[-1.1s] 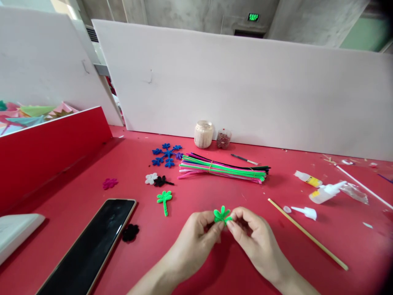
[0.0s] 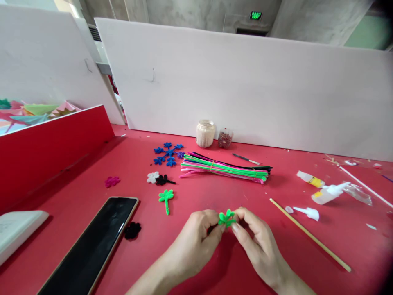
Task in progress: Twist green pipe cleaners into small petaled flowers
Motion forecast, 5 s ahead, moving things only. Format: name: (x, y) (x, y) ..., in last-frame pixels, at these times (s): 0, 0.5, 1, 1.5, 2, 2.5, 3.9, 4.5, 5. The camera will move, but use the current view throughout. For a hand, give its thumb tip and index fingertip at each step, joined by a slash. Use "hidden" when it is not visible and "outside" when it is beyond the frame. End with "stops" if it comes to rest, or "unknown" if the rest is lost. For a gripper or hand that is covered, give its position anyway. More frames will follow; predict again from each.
green pipe cleaner flower: (227, 220) (223, 220) (225, 224) (229, 229) (238, 232) (230, 229) (224, 217) (229, 222) (220, 211)
left hand: (224, 224)/(220, 241) (227, 222)/(225, 240) (229, 228)/(230, 247) (233, 238)/(223, 255) (225, 242)/(228, 253) (236, 233)/(234, 252) (229, 222)/(228, 238) (236, 227)/(231, 249) (221, 211)/(227, 220)
right hand: (234, 223)/(232, 231) (236, 218)/(236, 229) (242, 234)/(228, 229) (240, 240)/(232, 242) (235, 232)/(242, 240) (243, 238)/(234, 237) (229, 219)/(229, 225) (229, 218)/(236, 232) (235, 208)/(230, 216)

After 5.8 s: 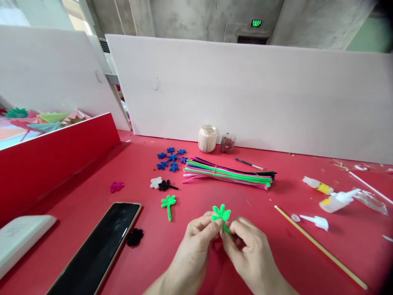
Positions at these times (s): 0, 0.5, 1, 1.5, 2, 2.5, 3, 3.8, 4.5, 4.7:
green pipe cleaner flower: (222, 218) (224, 222) (226, 225) (224, 225) (227, 226) (227, 226) (227, 226) (229, 230) stops
left hand: (223, 221)/(225, 226) (227, 224)/(233, 234) (229, 226)/(233, 239) (227, 223)/(230, 232) (230, 226)/(235, 238) (230, 226)/(233, 238) (231, 225)/(232, 241) (239, 234)/(230, 251) (227, 220)/(229, 235) (227, 221)/(223, 240)
right hand: (224, 231)/(230, 248) (231, 235)/(228, 239) (233, 227)/(236, 239) (236, 230)/(237, 230) (238, 233)/(237, 236) (240, 232)/(237, 232) (236, 231)/(233, 230) (233, 226)/(245, 245) (236, 226)/(239, 241) (236, 228)/(238, 242)

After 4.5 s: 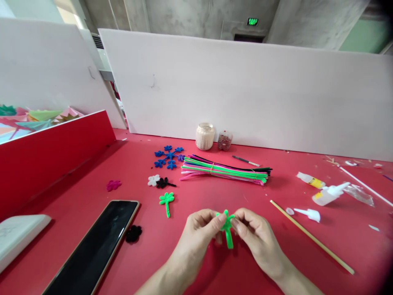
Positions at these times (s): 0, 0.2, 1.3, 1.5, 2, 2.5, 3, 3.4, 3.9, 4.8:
green pipe cleaner flower: (227, 225) (226, 226) (223, 221) (221, 219) (223, 223) (220, 221) (226, 227) (225, 227) (217, 218) (216, 218)
left hand: (224, 214)/(226, 228) (224, 215)/(220, 233) (230, 220)/(229, 231) (226, 218)/(223, 233) (228, 221)/(226, 232) (230, 219)/(222, 232) (229, 227)/(229, 238) (232, 230)/(225, 237) (227, 218)/(220, 232) (225, 218)/(218, 231)
right hand: (232, 219)/(236, 234) (233, 221)/(235, 235) (232, 221)/(234, 234) (226, 231)/(226, 243) (229, 236)/(234, 247) (234, 231)/(236, 247) (234, 235)/(233, 247) (233, 240)/(234, 249) (229, 230)/(234, 247) (227, 229)/(233, 248)

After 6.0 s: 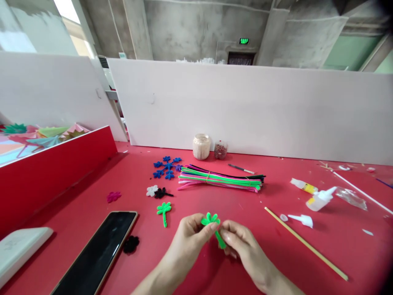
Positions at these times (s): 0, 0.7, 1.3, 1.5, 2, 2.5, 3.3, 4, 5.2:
green pipe cleaner flower: (213, 225) (230, 233) (222, 215) (224, 219) (227, 216) (222, 218) (231, 224) (219, 216) (223, 216)
left hand: (219, 221)/(216, 232) (234, 232)/(231, 240) (232, 215)/(226, 225) (228, 215)/(224, 226) (221, 209)/(227, 230) (228, 219)/(226, 232) (233, 222)/(238, 239) (226, 216)/(225, 228) (226, 212)/(224, 228)
right hand: (221, 231)/(222, 242) (241, 248)/(233, 256) (232, 230)/(237, 242) (231, 226)/(230, 240) (233, 224)/(228, 236) (231, 231)/(236, 249) (234, 234)/(234, 242) (225, 227)/(230, 238) (230, 230)/(227, 244)

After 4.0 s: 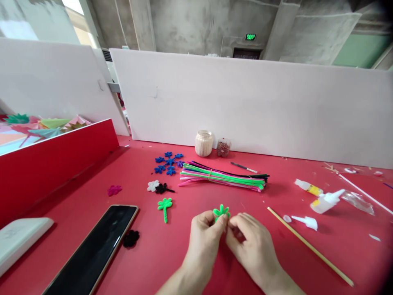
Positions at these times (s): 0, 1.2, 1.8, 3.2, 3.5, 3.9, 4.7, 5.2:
green pipe cleaner flower: (222, 215) (227, 215) (224, 216) (236, 220) (236, 220) (235, 221) (239, 229) (242, 232)
left hand: (229, 215)/(228, 227) (230, 211)/(227, 227) (231, 213)/(226, 228) (239, 223)/(243, 237) (234, 217)/(235, 234) (236, 218)/(237, 232) (245, 226)/(241, 242) (242, 225)/(244, 245)
right hand: (228, 227)/(232, 238) (234, 230)/(230, 244) (227, 235)/(234, 249) (245, 217)/(243, 225) (244, 219)/(243, 230) (242, 218)/(241, 228) (241, 219)/(243, 229) (243, 217)/(244, 231)

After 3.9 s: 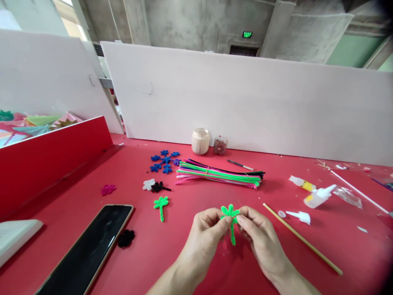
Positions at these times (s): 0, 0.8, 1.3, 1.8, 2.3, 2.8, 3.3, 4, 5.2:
green pipe cleaner flower: (231, 218) (235, 226) (238, 228) (222, 214) (227, 211) (221, 208) (220, 207) (219, 208) (222, 207)
left hand: (233, 215)/(233, 229) (241, 222)/(237, 239) (238, 221)/(240, 241) (226, 207)/(220, 225) (218, 202)/(225, 225) (227, 213)/(226, 223) (223, 208)/(223, 220) (224, 212)/(222, 224) (227, 210)/(229, 224)
right hand: (238, 215)/(237, 225) (237, 216)/(239, 226) (239, 214)/(241, 228) (231, 223)/(232, 235) (235, 225)/(230, 231) (227, 227)/(236, 239) (228, 223)/(226, 235) (224, 228)/(235, 243) (230, 219)/(233, 235)

